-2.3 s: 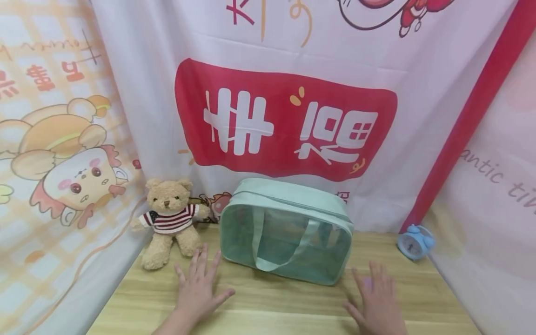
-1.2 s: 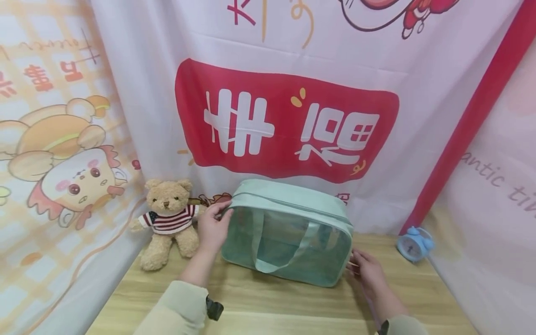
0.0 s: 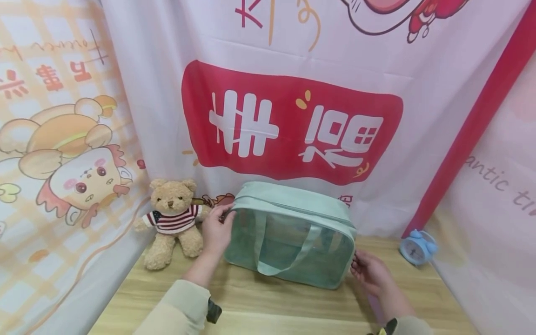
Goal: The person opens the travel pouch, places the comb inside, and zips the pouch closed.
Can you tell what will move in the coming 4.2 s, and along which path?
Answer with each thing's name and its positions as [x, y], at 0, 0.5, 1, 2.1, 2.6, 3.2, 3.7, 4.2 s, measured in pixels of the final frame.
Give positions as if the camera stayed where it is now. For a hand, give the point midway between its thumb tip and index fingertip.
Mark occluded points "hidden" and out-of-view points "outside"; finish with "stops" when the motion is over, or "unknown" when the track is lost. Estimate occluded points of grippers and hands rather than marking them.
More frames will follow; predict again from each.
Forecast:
left hand: [231, 207] [231, 208] [230, 209] [231, 215] [230, 217] stops
right hand: [351, 253] [355, 247] [357, 244] [348, 213] [335, 204] [323, 197] [310, 193] [288, 192]

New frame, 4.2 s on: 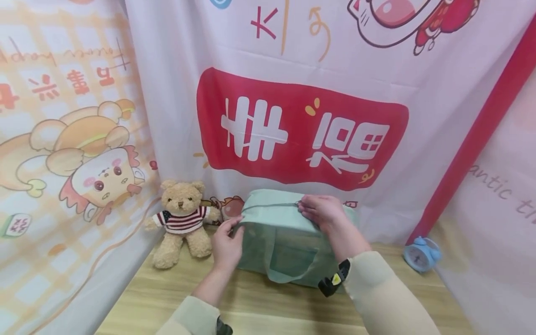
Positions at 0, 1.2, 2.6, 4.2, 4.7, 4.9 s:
left hand: [239, 221] [240, 227] [270, 210] unknown
right hand: [297, 194] [251, 203] [391, 276] unknown

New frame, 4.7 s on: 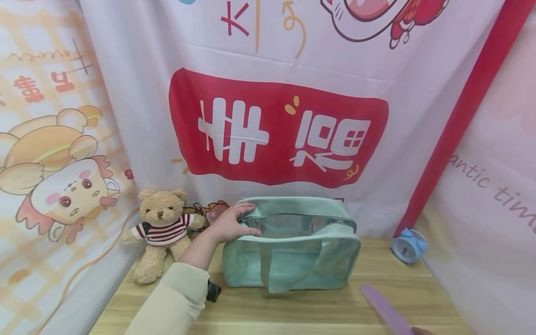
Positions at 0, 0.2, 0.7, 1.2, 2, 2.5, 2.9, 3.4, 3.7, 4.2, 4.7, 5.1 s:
purple plastic comb: hidden hidden [412, 268] [369, 220] [311, 207] [299, 220] [297, 224] [290, 257] [290, 257] [290, 257] hidden hidden
left hand: [254, 219] [254, 218] [254, 218] [253, 218] [253, 217] [254, 217] [254, 217] [250, 214] [233, 217] [238, 234] stops

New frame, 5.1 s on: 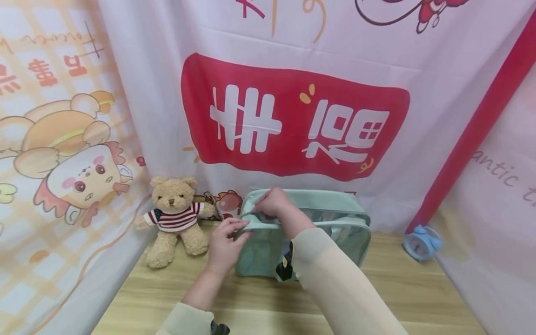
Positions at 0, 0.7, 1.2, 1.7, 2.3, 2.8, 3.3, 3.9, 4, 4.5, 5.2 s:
left hand: [248, 227] [247, 228] [243, 209] [243, 213] [242, 213] [244, 214] [244, 213] [241, 212] stops
right hand: [251, 211] [249, 202] [248, 198] [248, 201] [257, 201] [272, 198] [296, 191] [324, 189] [330, 190] [352, 195] [374, 212]

